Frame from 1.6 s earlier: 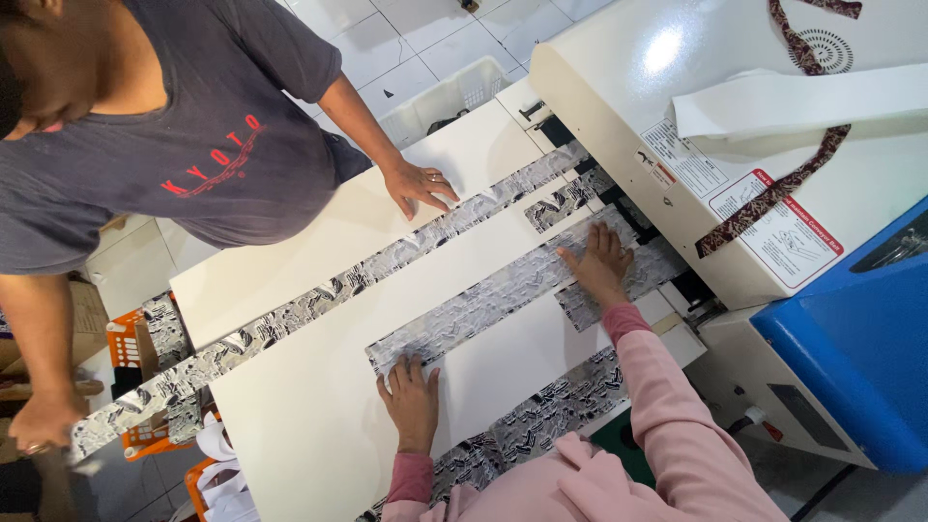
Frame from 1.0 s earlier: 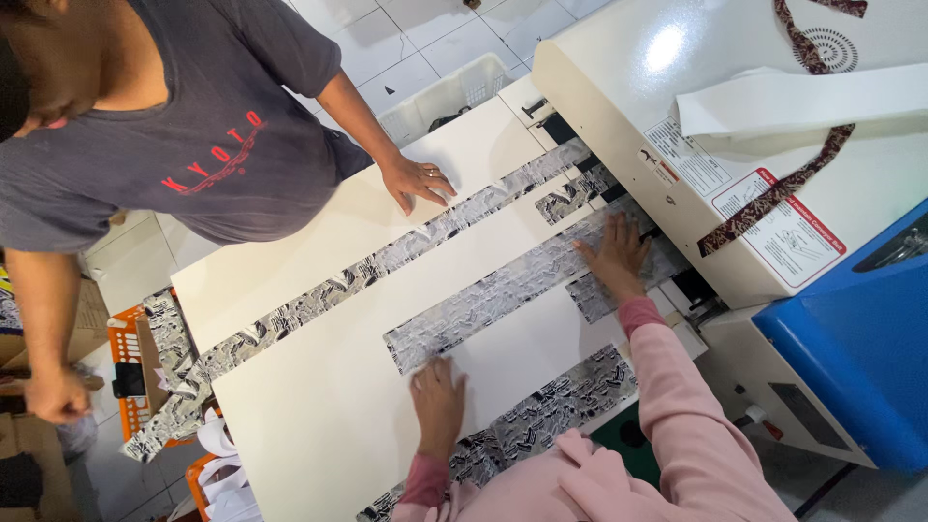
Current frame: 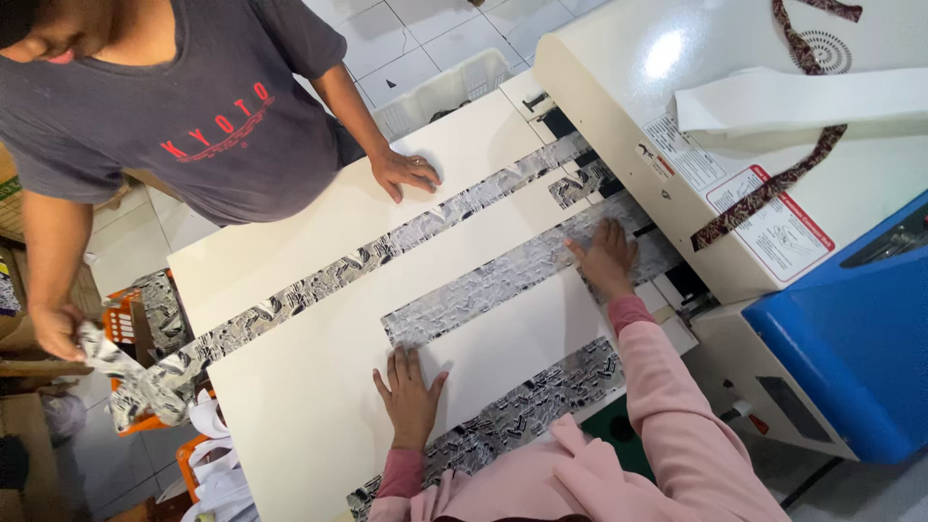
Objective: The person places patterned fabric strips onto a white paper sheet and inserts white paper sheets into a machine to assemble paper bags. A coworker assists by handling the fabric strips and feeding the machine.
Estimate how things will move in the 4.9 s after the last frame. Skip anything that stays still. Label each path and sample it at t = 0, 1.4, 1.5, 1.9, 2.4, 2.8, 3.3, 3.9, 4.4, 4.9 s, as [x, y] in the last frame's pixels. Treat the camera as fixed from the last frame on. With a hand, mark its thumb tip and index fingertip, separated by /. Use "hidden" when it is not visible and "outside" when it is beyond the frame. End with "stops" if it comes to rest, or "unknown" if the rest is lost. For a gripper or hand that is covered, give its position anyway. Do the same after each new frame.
wide grey patterned fabric strip: [496, 423] [488, 410] [494, 392] [459, 386] [452, 388] [451, 390] [448, 392] [361, 455] stops
thin white paper strip: hidden hidden hidden hidden hidden [826, 113] [831, 114] [783, 178] [641, 265] [455, 387]
left hand: [445, 374]/[410, 350] [432, 451]/[424, 436] [401, 451]/[398, 450] [335, 442]/[322, 438] [347, 458]/[307, 434] [354, 468]/[312, 438] [345, 468]/[309, 433] [450, 384]/[447, 366] [519, 337]/[526, 331] [325, 469]/[323, 463]
right hand: [561, 236]/[605, 207] [564, 339]/[571, 329] [568, 323]/[574, 310] [586, 296]/[585, 284] [583, 266]/[592, 257] [699, 122]/[696, 121] [711, 120]/[720, 122] [632, 246]/[626, 238] [583, 338]/[595, 322] [590, 306]/[600, 308]

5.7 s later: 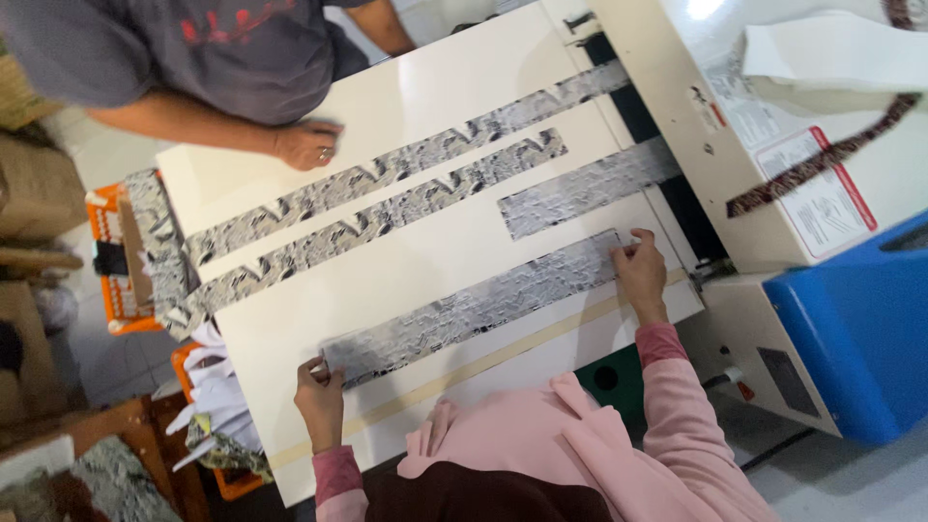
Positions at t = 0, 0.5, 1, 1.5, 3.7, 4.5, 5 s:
wide grey patterned fabric strip: [476, 310] [448, 300] [440, 304] [472, 305] [473, 268] [564, 252] [564, 252]
thin white paper strip: [476, 307] [481, 294] [476, 295] [477, 300] [485, 261] [564, 252] [564, 252]
stack of patterned fabric strips: [116, 486] [116, 486] [116, 486] [116, 486] [94, 503] [316, 423] [365, 385]
left hand: [339, 366]/[320, 360] [343, 358]/[322, 351] [342, 359]/[316, 352] [384, 369]/[366, 351] [161, 496]/[158, 511] [356, 459]/[353, 402] [351, 405]/[311, 385]
right hand: [613, 251]/[633, 233] [617, 241]/[635, 222] [613, 241]/[632, 223] [548, 276]/[581, 254] [480, 242]/[508, 204] [425, 284]/[411, 299] [437, 314]/[437, 291]

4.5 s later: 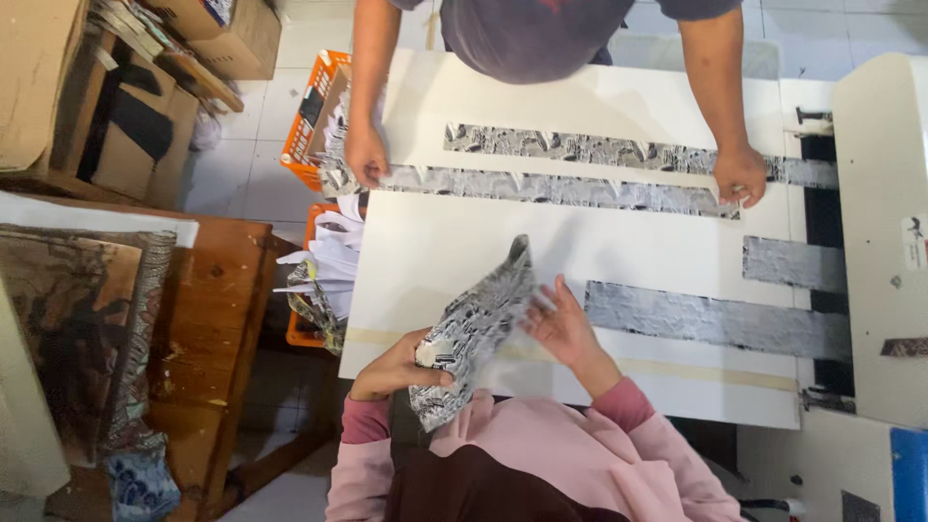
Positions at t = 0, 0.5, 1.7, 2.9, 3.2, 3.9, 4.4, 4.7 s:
stack of patterned fabric strips: [471, 331] [473, 330] [486, 285] [494, 321] [471, 319] [497, 313] [498, 321] [470, 318]
left hand: [449, 384]/[463, 338] [432, 343]/[410, 307] [478, 312]/[470, 270] [403, 283]/[393, 278] [355, 309]/[354, 291] [396, 301]/[404, 297] [370, 318]/[379, 304] [330, 310]/[335, 300]
right hand: [559, 279]/[531, 286] [542, 311]/[549, 293] [521, 287]/[527, 267] [590, 345]/[594, 338] [598, 337]/[608, 326] [399, 339]/[415, 290] [495, 314]/[489, 320] [600, 320]/[601, 321]

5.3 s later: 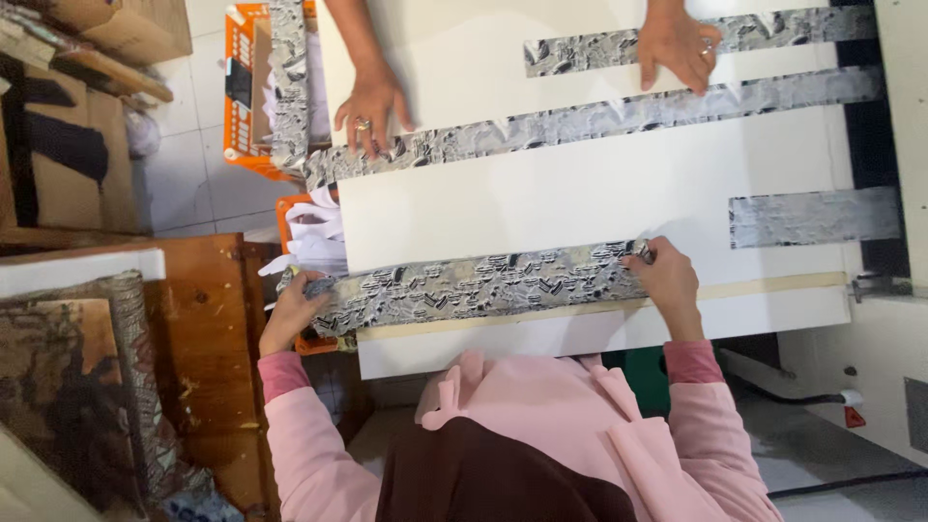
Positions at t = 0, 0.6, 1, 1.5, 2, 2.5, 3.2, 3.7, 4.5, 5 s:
stack of patterned fabric strips: [478, 287] [476, 282] [497, 246] [508, 260] [561, 282] [601, 273] [595, 244] [585, 288] [603, 304] [689, 320]
left hand: [327, 295]/[320, 278] [336, 292]/[327, 277] [339, 291]/[342, 282] [353, 312]/[359, 301] [388, 318]/[391, 304] [357, 297]/[355, 286] [354, 281]/[351, 269] [376, 337]/[383, 323] [466, 306]/[477, 294] [414, 295]/[411, 289]
right hand: [624, 260]/[646, 254] [618, 282]/[619, 257] [670, 241]/[668, 239] [684, 263]/[671, 260] [720, 286]/[716, 277] [785, 252]/[787, 244] [751, 259]/[728, 237] [731, 292]/[713, 272] [660, 306]/[663, 251] [695, 272]/[694, 266]

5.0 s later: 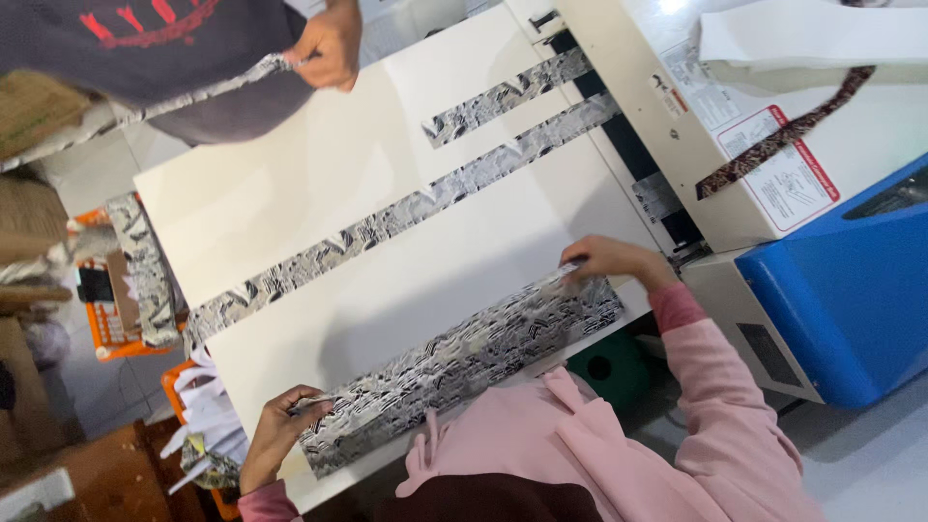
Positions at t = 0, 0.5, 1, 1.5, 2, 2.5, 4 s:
wide grey patterned fabric strip: [450, 352] [444, 318] [442, 313] [444, 308] [446, 307] [453, 314] [453, 314]
thin white paper strip: hidden hidden [892, 27] [900, 27] [892, 31] [860, 100] [456, 282]
left hand: [328, 404]/[326, 398] [326, 377]/[310, 372] [322, 378]/[297, 362] [331, 359]/[309, 339] [396, 315]/[384, 293] [526, 251]/[521, 204] [310, 381]/[313, 385]
right hand: [569, 283]/[569, 276] [588, 219]/[592, 212] [717, 51]/[723, 39] [763, 43]/[777, 37] [761, 57]/[783, 64] [691, 153]/[682, 128] [594, 217]/[600, 222]

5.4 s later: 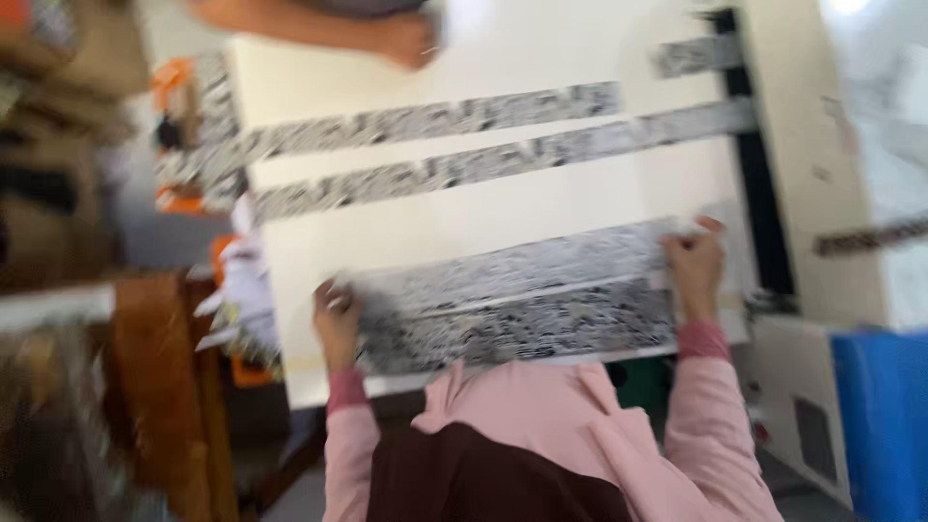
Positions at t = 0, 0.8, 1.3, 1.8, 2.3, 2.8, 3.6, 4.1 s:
stack of patterned fabric strips: [515, 328] [515, 328] [515, 328] [515, 328] [515, 328] [497, 340] [495, 340] [488, 342]
wide grey patterned fabric strip: [510, 270] [520, 269] [515, 277] [591, 215] [603, 196] [608, 196] [602, 198] [616, 196]
thin white paper strip: [510, 265] [523, 267] [513, 274] [589, 214] [602, 195] [608, 194] [603, 197] [616, 195]
left hand: [358, 299]/[334, 281] [362, 295]/[335, 270] [410, 316]/[400, 300] [488, 270]/[475, 241] [508, 251]/[496, 218] [521, 323]/[516, 315] [527, 325]/[524, 318] [510, 342]/[504, 320]
right hand: [660, 236]/[683, 235] [664, 242]/[698, 223] [617, 262]/[649, 243] [670, 197]/[733, 181] [690, 172]/[759, 156] [618, 260]/[634, 234] [690, 175]/[764, 162] [601, 338]/[597, 315]

